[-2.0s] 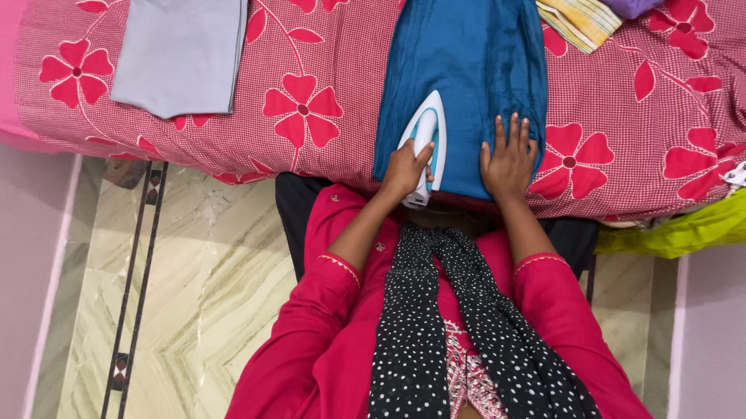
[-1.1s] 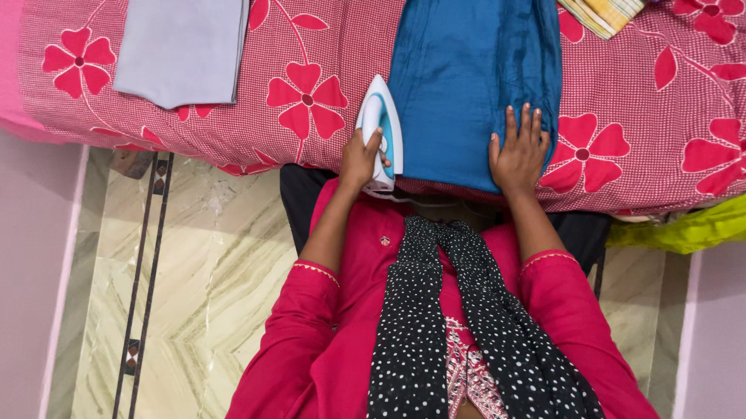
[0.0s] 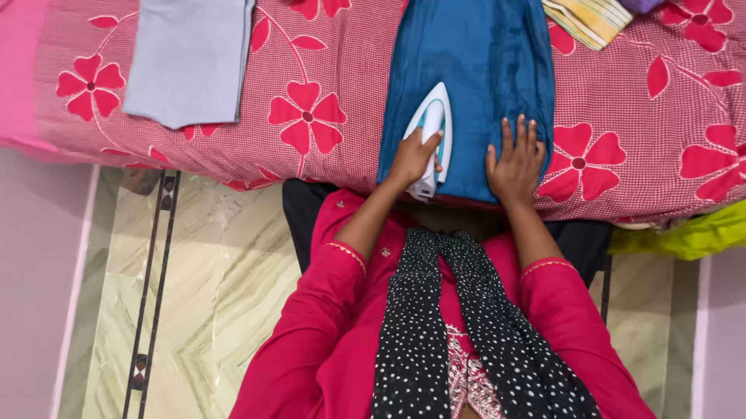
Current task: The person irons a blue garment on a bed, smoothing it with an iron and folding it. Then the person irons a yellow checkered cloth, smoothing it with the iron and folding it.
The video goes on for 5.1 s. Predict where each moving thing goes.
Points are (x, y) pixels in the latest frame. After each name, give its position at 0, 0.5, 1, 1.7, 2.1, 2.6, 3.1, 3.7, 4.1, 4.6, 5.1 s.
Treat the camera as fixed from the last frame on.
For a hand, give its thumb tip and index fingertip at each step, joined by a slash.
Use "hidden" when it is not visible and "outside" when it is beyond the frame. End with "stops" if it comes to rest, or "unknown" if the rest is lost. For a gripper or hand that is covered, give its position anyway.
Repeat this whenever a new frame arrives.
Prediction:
white and turquoise iron: (429, 137) (429, 140) (404, 159) (397, 123) (394, 106) (389, 113) (380, 153) (379, 156) (381, 157) (398, 171) (427, 180)
left hand: (441, 133)/(436, 141) (441, 130)/(434, 143) (415, 158)/(408, 167) (405, 108)/(400, 118) (399, 86)/(398, 96) (392, 97)/(392, 108) (385, 160)/(382, 165) (384, 182)/(380, 179) (387, 186)/(380, 181) (403, 186)/(404, 187) (413, 187)/(411, 195)
right hand: (492, 147)/(508, 119) (494, 145)/(509, 119) (493, 146)/(510, 119) (493, 148)/(508, 122) (492, 148)/(508, 121) (493, 147)/(508, 120) (493, 148)/(510, 121) (494, 147)/(510, 121) (494, 146)/(510, 120) (466, 181)/(455, 180) (413, 211)/(416, 192)

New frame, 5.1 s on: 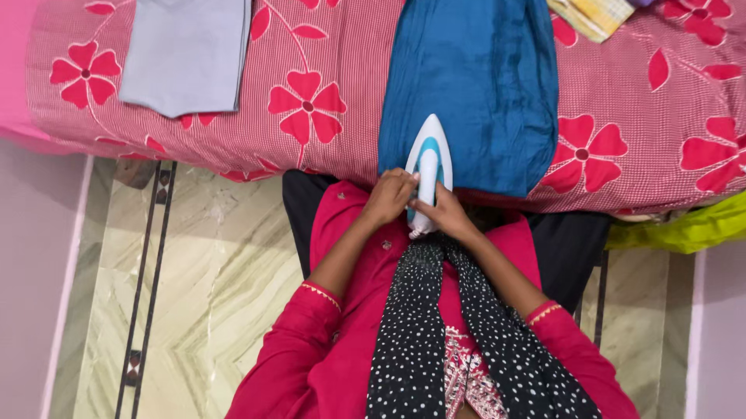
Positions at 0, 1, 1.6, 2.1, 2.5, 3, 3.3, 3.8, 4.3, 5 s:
white and turquoise iron: (429, 171) (428, 155) (504, 172) (582, 159) (475, 127) (472, 113) (470, 112) (513, 116) (502, 131) (519, 104)
left hand: (416, 177)/(413, 186) (384, 163)/(390, 133) (385, 164)/(390, 135) (411, 134)/(408, 107) (424, 123)/(418, 95) (439, 143)/(436, 106) stops
right hand: (415, 203)/(419, 184) (415, 185)/(418, 181) (501, 191)/(504, 187) (577, 177)/(580, 167) (469, 122)/(477, 121) (476, 106)/(491, 66) (475, 102)/(483, 70) (528, 100)/(537, 70) (508, 125)/(515, 92) (527, 86)/(539, 55)

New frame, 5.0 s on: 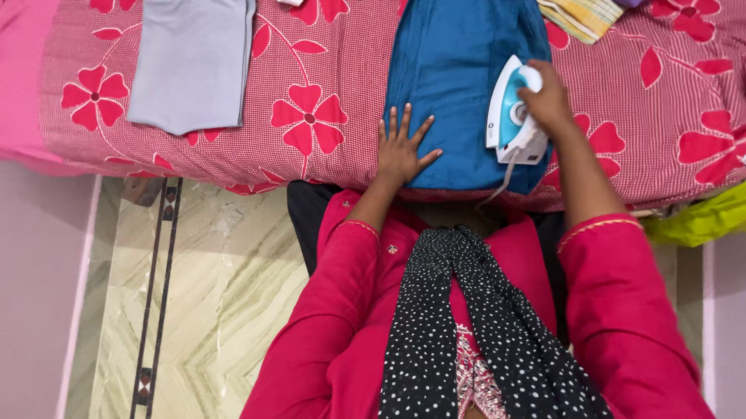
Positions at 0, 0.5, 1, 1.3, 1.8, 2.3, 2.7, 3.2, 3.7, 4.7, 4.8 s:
white and turquoise iron: (516, 112) (616, 108) (535, 123) (535, 106) (535, 89) (537, 81) (554, 79) (528, 116) (488, 140) (496, 76) (497, 67)
left hand: (441, 153)/(431, 115) (459, 171)/(452, 133) (483, 234)/(506, 196) (483, 233)/(507, 193) (484, 231)/(508, 193) (483, 230)/(508, 193) (483, 221)/(513, 196) (471, 223)/(484, 199) (471, 223)/(472, 205) (479, 219)/(471, 208) (479, 217)/(470, 208)
right hand: (524, 94)/(534, 63) (624, 98)/(647, 54) (539, 111)/(547, 82) (541, 89)/(551, 61) (543, 72)/(552, 43) (545, 66)/(559, 35) (563, 84)/(586, 46) (534, 110)/(553, 68) (493, 125)/(502, 95) (506, 54)/(518, 28) (507, 44)/(518, 19)

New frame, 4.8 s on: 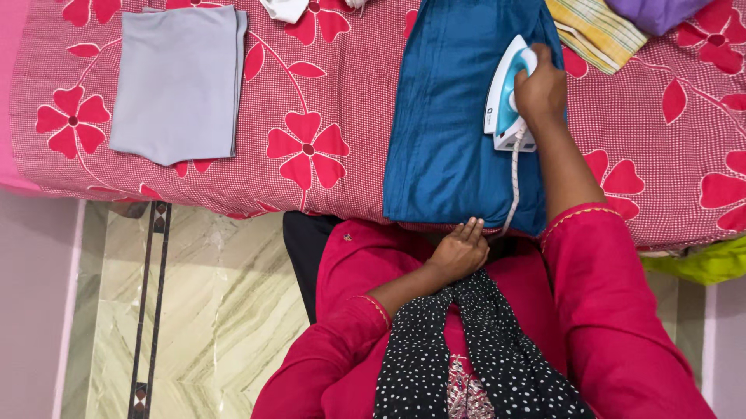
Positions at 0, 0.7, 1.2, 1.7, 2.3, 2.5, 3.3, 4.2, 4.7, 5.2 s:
white and turquoise iron: (512, 94) (513, 64) (524, 47) (556, 147) (471, 183) (475, 169) (478, 98) (479, 57) (471, 163) (434, 197)
left hand: (486, 250)/(476, 239) (486, 247)/(478, 236) (474, 248)/(480, 230) (470, 255)/(476, 236) (447, 248)/(445, 204) (447, 248)/(446, 204) (445, 232)/(450, 201) (443, 228)/(449, 200) (444, 252)/(444, 210) (417, 242)/(401, 205)
right hand: (524, 71)/(537, 44) (524, 41)/(535, 14) (538, 38)/(557, 4) (569, 143)/(590, 107) (475, 170)/(487, 141) (480, 153)/(494, 126) (486, 75)/(501, 49) (490, 37)/(505, 8) (468, 150)/(477, 119) (435, 191)/(434, 160)

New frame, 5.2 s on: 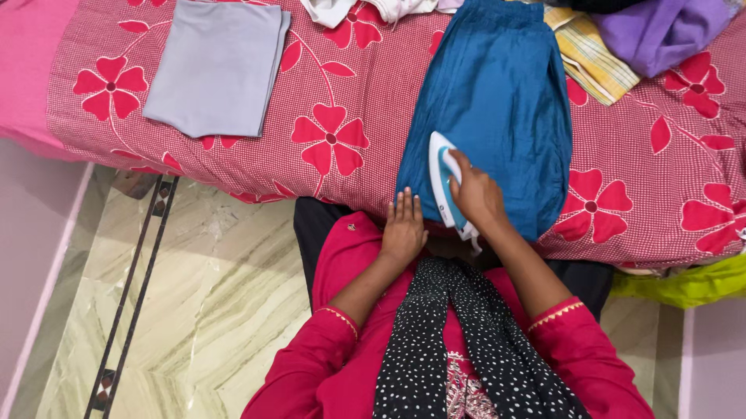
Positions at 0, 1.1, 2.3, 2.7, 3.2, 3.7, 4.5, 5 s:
white and turquoise iron: (450, 184) (475, 76) (446, 110) (451, 88) (496, 174) (519, 108) (638, 165) (648, 166)
left hand: (425, 232)/(414, 195) (421, 223)/(421, 196) (429, 242)/(414, 203) (425, 238)/(414, 203) (424, 246)/(409, 207) (424, 240)/(412, 207) (411, 212)/(403, 198) (397, 197)/(394, 200)
right hand: (451, 179)/(453, 150) (483, 59)/(491, 35) (452, 93)/(461, 70) (459, 69)/(470, 48) (497, 162)/(502, 134) (524, 89)/(531, 66) (656, 146)/(701, 125) (508, 247)/(510, 219)

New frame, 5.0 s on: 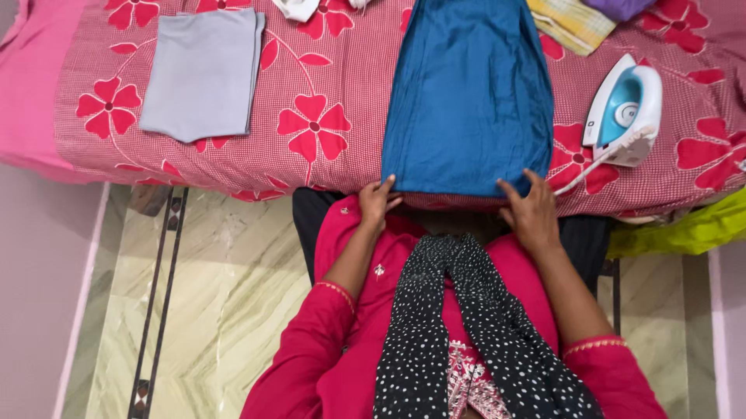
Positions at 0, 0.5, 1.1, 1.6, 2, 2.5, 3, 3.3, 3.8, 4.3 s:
white and turquoise iron: (622, 112) (622, 112) (622, 112) (622, 112) (622, 112) (622, 112) (622, 102) (625, 153) (494, 136) (550, 160)
blue garment: (470, 93) (472, 96) (470, 166) (489, 82) (476, 105) stops
left hand: (392, 178)/(391, 182) (391, 180)/(382, 175) (385, 251)/(392, 245) (425, 37)/(401, 21) (470, 130)/(465, 96) (450, 172)/(446, 124) (395, 164)/(407, 144) (407, 163)/(413, 146) (399, 172)/(412, 151) (398, 166)/(410, 150)
right hand: (503, 210)/(500, 181) (528, 208)/(526, 197) (545, 287)/(537, 270) (587, 8)/outside (475, 119)/(491, 88) (493, 132)/(513, 105) (625, 114)/(669, 93) (629, 161)/(629, 152) (500, 157)/(502, 149) (554, 177)/(563, 168)

